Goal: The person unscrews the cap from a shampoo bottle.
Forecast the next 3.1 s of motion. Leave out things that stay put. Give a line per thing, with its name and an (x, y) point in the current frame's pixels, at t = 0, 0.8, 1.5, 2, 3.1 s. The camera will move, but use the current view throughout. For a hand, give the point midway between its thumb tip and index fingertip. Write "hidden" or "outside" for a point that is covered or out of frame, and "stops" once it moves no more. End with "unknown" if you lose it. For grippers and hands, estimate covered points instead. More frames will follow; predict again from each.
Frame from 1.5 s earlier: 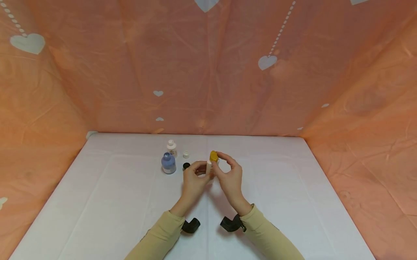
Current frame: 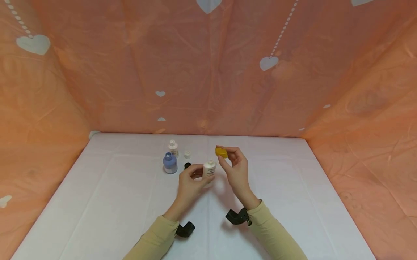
small white shampoo bottle: (208, 173) (181, 178) (171, 178) (169, 178) (166, 178)
yellow bottle cap: (221, 152) (207, 163) (198, 178) (194, 182) (188, 183)
left hand: (208, 173) (181, 177) (171, 176) (168, 177) (164, 178)
right hand: (217, 153) (201, 165) (193, 180) (190, 184) (185, 184)

